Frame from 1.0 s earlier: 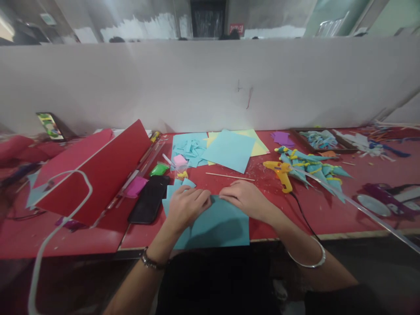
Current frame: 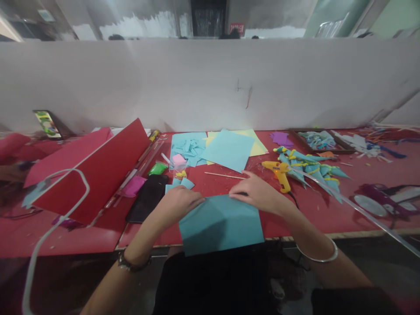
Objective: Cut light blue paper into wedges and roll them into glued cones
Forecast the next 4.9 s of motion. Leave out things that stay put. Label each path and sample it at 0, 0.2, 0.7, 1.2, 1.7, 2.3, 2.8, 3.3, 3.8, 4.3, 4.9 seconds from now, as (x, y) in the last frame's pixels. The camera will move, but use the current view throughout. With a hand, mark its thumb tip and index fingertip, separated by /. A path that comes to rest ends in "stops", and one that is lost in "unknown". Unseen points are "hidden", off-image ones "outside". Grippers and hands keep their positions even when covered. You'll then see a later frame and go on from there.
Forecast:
light blue paper sheet: (221, 224) (225, 230) (217, 228) (203, 226) (222, 219) (207, 190) (208, 192) (213, 186) (198, 178) (192, 176) (184, 185)
light blue paper half-sheet: hidden hidden hidden hidden hidden hidden hidden hidden (245, 172) (239, 178) (231, 185)
left hand: (204, 200)/(197, 205) (210, 199)/(202, 204) (204, 199)/(191, 208) (192, 199)/(180, 209) (186, 188)/(180, 200) (201, 186)/(205, 182) (225, 216)/(214, 204) (216, 202)/(217, 198) (172, 174)/(161, 158) (191, 134)/(197, 140) (199, 141)/(186, 156)
right hand: (229, 196)/(229, 202) (222, 198)/(220, 203) (234, 194)/(231, 200) (251, 179)/(244, 180) (235, 191)/(234, 198) (230, 182)/(233, 176) (209, 229)/(217, 199) (218, 204)/(217, 192) (258, 166)/(258, 176) (256, 172)/(251, 182) (253, 169)/(256, 183)

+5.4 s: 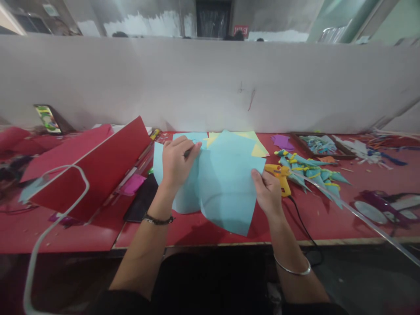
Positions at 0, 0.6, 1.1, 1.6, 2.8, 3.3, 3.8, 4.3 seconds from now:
light blue paper sheet: (185, 182) (177, 182) (174, 181) (176, 191) (173, 187) (171, 191) (151, 186) (154, 184)
light blue paper half-sheet: (230, 186) (233, 182) (235, 180) (238, 182) (244, 179) (248, 181) (259, 175) (231, 156)
left hand: (200, 142)/(188, 159) (167, 148)/(153, 164) (160, 149)/(149, 163) unknown
right hand: (253, 171)/(262, 188) (258, 171)/(267, 187) (261, 170)/(271, 186) (254, 178)/(256, 189) (261, 184)/(258, 191) (270, 181)/(272, 194) (281, 178)/(282, 190) (249, 154)/(250, 161)

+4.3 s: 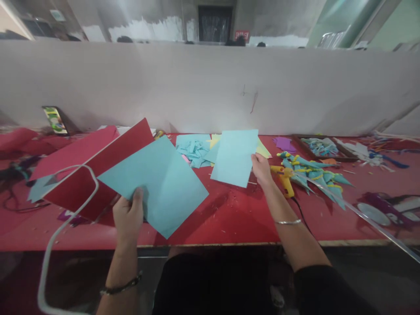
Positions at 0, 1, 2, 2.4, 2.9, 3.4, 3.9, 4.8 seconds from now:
light blue paper sheet: (161, 184) (223, 205) (216, 202) (217, 202) (217, 202) (217, 201) (217, 200) (231, 208)
light blue paper half-sheet: (235, 157) (219, 154) stops
left hand: (141, 190)/(142, 199) (198, 199)/(196, 184) (209, 221)/(205, 195) (209, 224)/(204, 195) (209, 225)/(204, 195) (209, 227)/(205, 196) (209, 241)/(209, 204) (212, 229)/(217, 225)
right hand: (252, 155)/(253, 162) (244, 212)/(234, 212) (217, 198)/(222, 200) (216, 196)/(220, 196) (214, 193)/(218, 194) (214, 193)/(219, 194) (220, 190)/(221, 194) (251, 218)/(248, 224)

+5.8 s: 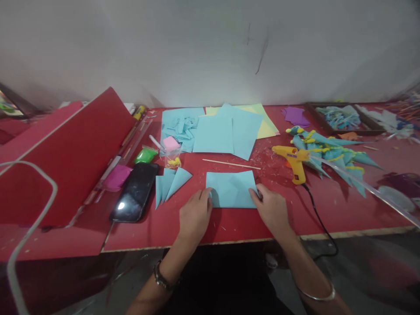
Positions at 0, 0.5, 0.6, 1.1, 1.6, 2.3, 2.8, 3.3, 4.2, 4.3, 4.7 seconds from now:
left hand: (207, 200)/(211, 190) (206, 199)/(211, 191) (210, 197)/(215, 190) (238, 203)/(242, 188) (242, 206)/(239, 186) unknown
right hand: (251, 191)/(255, 196) (251, 190)/(254, 193) (250, 190)/(254, 193) (252, 189)/(254, 180) (254, 190)/(251, 187) stops

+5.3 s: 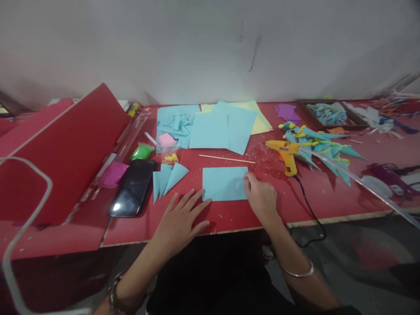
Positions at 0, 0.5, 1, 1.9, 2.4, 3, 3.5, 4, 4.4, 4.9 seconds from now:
light blue paper sheet: (226, 184) (228, 183) (227, 183) (225, 183) (227, 181) (219, 193) (221, 186) (225, 193) (215, 216) (227, 207)
left hand: (209, 221)/(211, 200) (204, 220)/(206, 202) (200, 214)/(204, 202) (204, 206)/(202, 203) (212, 183)/(212, 186) (214, 185)/(210, 189) (202, 189)/(199, 193) (204, 182)/(207, 183) (207, 181)/(205, 189) (167, 173)/(171, 176)
right hand: (248, 182)/(247, 179) (220, 208)/(208, 201) (240, 210)/(234, 200) (237, 198)/(234, 188) (239, 174)/(234, 175) (234, 177)/(231, 184) (254, 161)/(252, 167) (231, 182)/(229, 184) (216, 187)/(220, 195) (237, 183)/(238, 190)

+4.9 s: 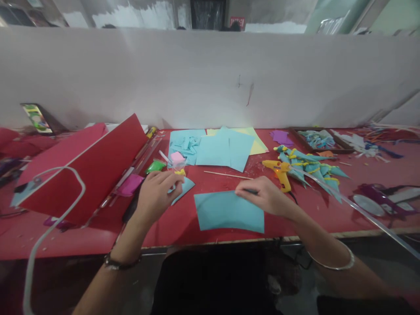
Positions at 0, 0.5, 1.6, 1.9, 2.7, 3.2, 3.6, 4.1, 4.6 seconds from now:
light blue paper sheet: (228, 212) (217, 214) (211, 203) (215, 208) (225, 198) (212, 188) (208, 194) (212, 194) (214, 197)
left hand: (182, 181)/(184, 185) (213, 197)/(207, 205) (196, 193)/(194, 199) (208, 190)/(208, 193) (175, 185)/(176, 190) (208, 190)/(213, 188) (218, 212)/(212, 190) (223, 227)/(215, 203) (219, 212)/(215, 207)
right hand: (237, 191)/(238, 199) (224, 196)/(222, 200) (238, 186)/(233, 185) (225, 191)/(224, 196) (247, 178)/(249, 186) (228, 192)/(232, 174) (206, 222)/(216, 196) (207, 238)/(216, 206) (213, 229)/(215, 204)

